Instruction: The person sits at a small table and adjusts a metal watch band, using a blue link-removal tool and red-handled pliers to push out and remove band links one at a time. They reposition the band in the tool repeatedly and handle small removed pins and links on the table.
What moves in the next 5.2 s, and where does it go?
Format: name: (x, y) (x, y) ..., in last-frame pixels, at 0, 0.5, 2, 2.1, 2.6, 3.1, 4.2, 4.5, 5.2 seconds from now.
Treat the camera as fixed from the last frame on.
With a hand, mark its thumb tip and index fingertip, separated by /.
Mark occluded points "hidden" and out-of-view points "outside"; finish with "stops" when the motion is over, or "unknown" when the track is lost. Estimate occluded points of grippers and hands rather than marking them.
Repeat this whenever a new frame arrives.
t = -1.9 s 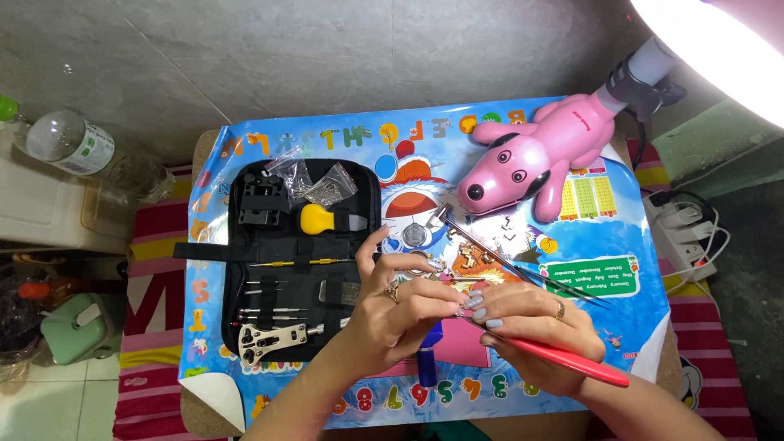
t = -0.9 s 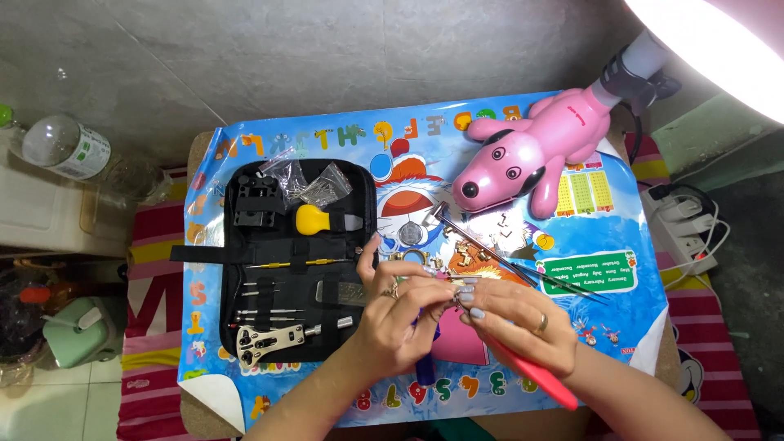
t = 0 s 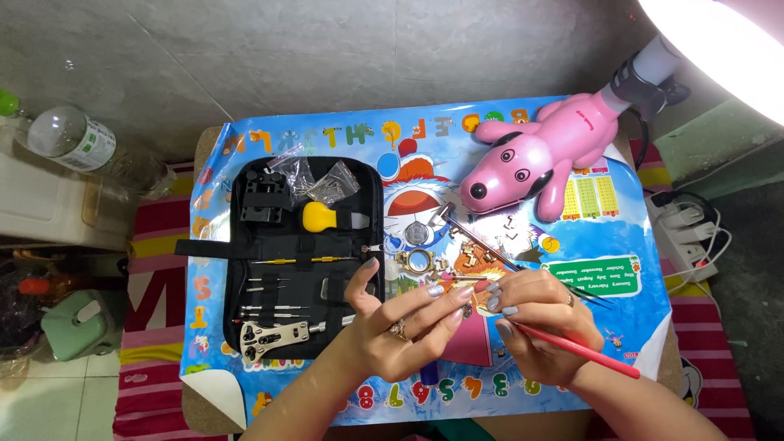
red-handled pry knife: (566, 345) (557, 354) (536, 327) (536, 328) (542, 345) (548, 367) (550, 371) stops
small round watch movement with dial: (467, 310) (467, 311) (464, 288) (465, 289) (465, 301) (466, 321) (476, 347) stops
left hand: (459, 311)/(453, 326) (458, 313)/(451, 326) (451, 299)/(451, 282) (451, 299)/(451, 282) (448, 311)/(455, 297) (456, 337)/(460, 309) (468, 361)/(467, 328) stops
right hand: (497, 319)/(516, 310) (490, 324)/(507, 319) (477, 298)/(480, 286) (476, 298)/(480, 286) (473, 307)/(482, 296) (483, 326)/(485, 316) (489, 355)/(496, 342) stops

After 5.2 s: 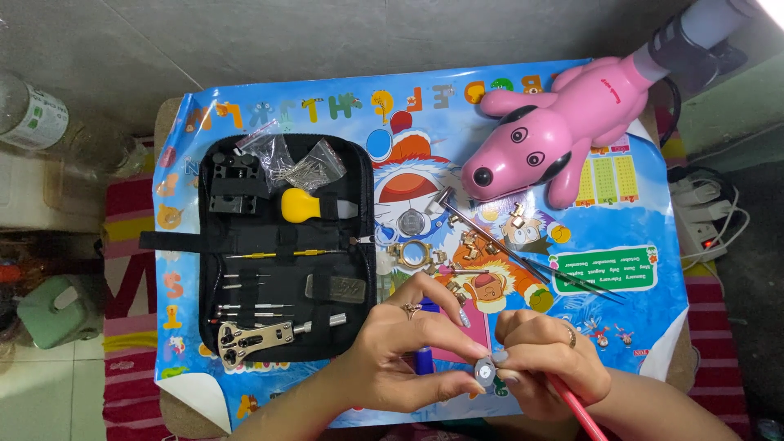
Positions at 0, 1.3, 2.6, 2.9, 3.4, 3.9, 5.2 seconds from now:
red-handled pry knife: (567, 396) (567, 399) (554, 409) (541, 419) (524, 422) (533, 421) (538, 400)
small round watch movement with dial: (485, 371) (481, 358) (499, 378) (495, 377) (492, 380) (494, 382) (477, 342)
left hand: (473, 388)/(478, 355) (469, 378)/(474, 354) (481, 391)/(489, 387) (493, 408)/(491, 369) (499, 397)/(487, 369) (488, 387)/(489, 370) (463, 360)/(474, 334)
right hand: (498, 369)/(501, 360) (492, 356)/(496, 346) (477, 362)/(479, 354) (484, 365)/(489, 351) (491, 363)/(496, 355) (492, 364)/(499, 358) (491, 340)/(491, 337)

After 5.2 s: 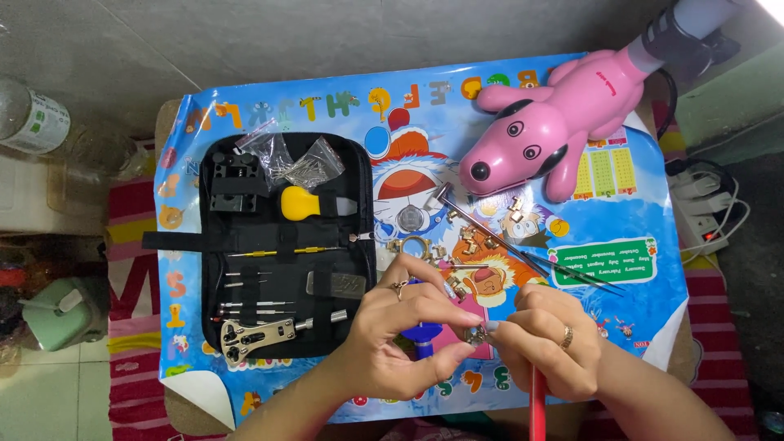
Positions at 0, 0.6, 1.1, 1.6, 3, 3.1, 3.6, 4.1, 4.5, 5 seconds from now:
red-handled pry knife: (538, 392) (541, 391) (536, 388) (538, 384) (547, 384) (548, 383) (552, 378) (530, 290) (486, 285) (460, 238)
small round watch movement with dial: (477, 334) (481, 340) (478, 343) (478, 336) (482, 335) (482, 335) (478, 330) (463, 310) (452, 279) (442, 267)
left hand: (462, 353)/(473, 326) (466, 364)/(477, 328) (468, 362)/(478, 330) (479, 352)/(479, 327) (483, 356)/(481, 323) (481, 356)/(478, 325) (480, 353)/(477, 321) (467, 329)/(457, 302) (453, 300)/(452, 270) (436, 268)/(441, 257)
right hand: (491, 334)/(490, 330) (491, 332)/(490, 334) (492, 336)/(493, 333) (499, 325)/(493, 329) (497, 338)/(497, 342) (497, 335)/(499, 346) (500, 335)/(495, 328) (526, 328)/(514, 279) (486, 302)/(484, 257) (469, 250)/(468, 229)

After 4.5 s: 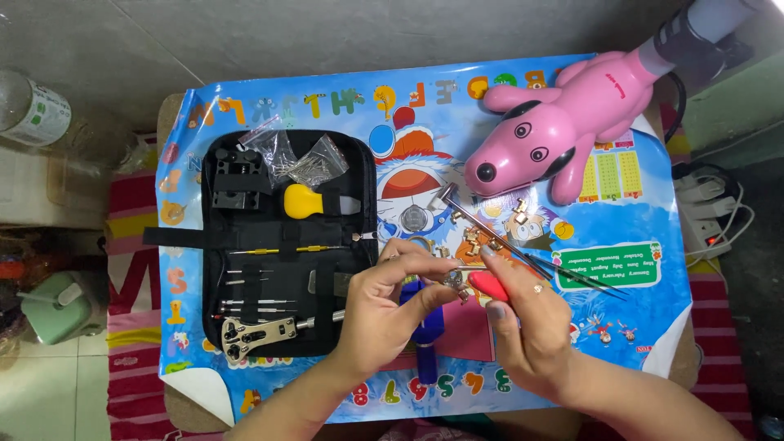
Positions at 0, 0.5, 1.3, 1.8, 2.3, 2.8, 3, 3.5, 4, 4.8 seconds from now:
red-handled pry knife: (489, 285) (464, 240) (460, 262) stops
small round watch movement with dial: (456, 279) (446, 266) hidden hidden hidden hidden hidden hidden hidden hidden
small metal hammer: (495, 235) (495, 235) (500, 282) (563, 358) (543, 388) (550, 391) (550, 392) (544, 413) (538, 402) (535, 382)
left hand: (456, 300)/(457, 270) (441, 268)/(445, 257) (495, 337)/(493, 333) (486, 340)/(479, 327) (491, 342)/(489, 335) (488, 336)/(490, 329) (485, 336)/(487, 332) (485, 344)/(477, 335) (479, 347)/(475, 329) (478, 342)/(476, 322)
right hand: (490, 302)/(488, 258) (473, 251)/(472, 229) (538, 258)/(532, 257) (605, 369)/(610, 326) (566, 415)/(561, 400) (564, 415)/(567, 401) (569, 421)/(573, 405) outside/(571, 434) (564, 440)/(564, 429) (560, 424)/(563, 413)

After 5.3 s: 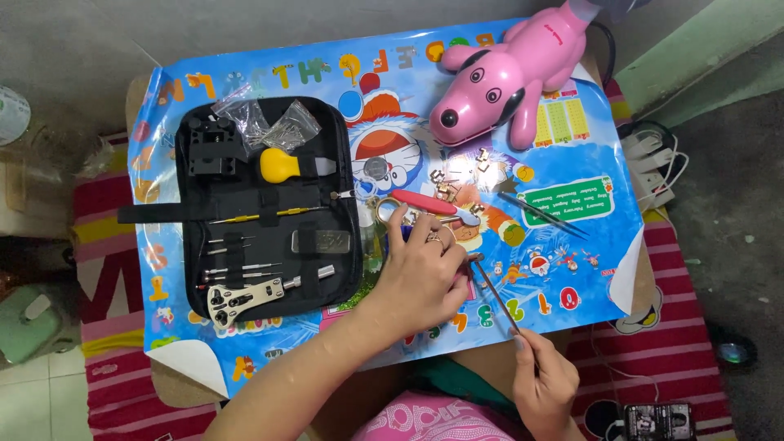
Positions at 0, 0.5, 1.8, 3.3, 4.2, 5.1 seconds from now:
small round watch movement with dial: hidden hidden hidden hidden (388, 172) (410, 186)
small metal hammer: (496, 298) (502, 298) (513, 311) (482, 191) hidden hidden
left hand: (461, 276)/(460, 261) (471, 273)/(468, 263) (472, 273)/(464, 267) (398, 182)/(389, 198) (408, 176)/(408, 170) (414, 198)/(407, 181)
right hand: (519, 342)/(520, 331) (525, 346)/(528, 333) (539, 359)/(538, 348) (446, 228)/(429, 231) (433, 197)/(418, 194) (435, 208)/(423, 195)

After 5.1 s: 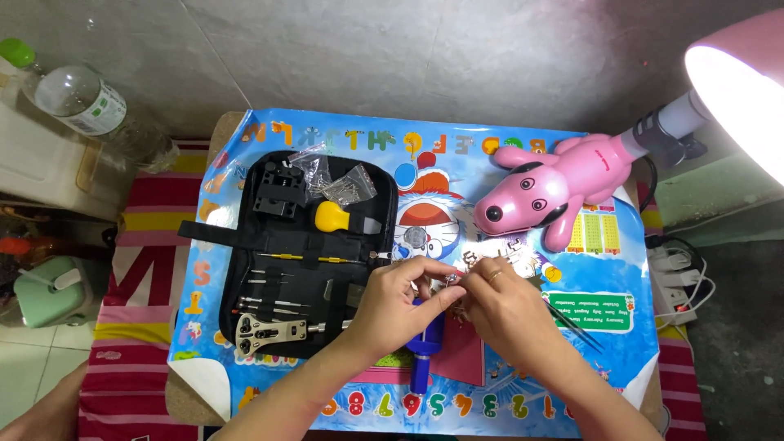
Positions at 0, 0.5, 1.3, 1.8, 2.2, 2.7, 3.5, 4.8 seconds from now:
small round watch movement with dial: (452, 279) (455, 277) (420, 243) (417, 246) (398, 234) (354, 207) hidden hidden
left hand: (457, 297)/(452, 279) (453, 294)/(449, 289) (428, 256)/(418, 240) (418, 249)/(410, 249) (402, 236)/(388, 235) (361, 210)/(344, 220) (433, 260)/(422, 259) (439, 261)/(429, 259)
right hand: (469, 301)/(461, 288) (481, 291)/(477, 275) (489, 266)/(479, 265) (473, 266)/(464, 268) (460, 274)/(457, 273) (449, 279)/(451, 276) (457, 281)/(444, 268) (462, 277)/(453, 266)

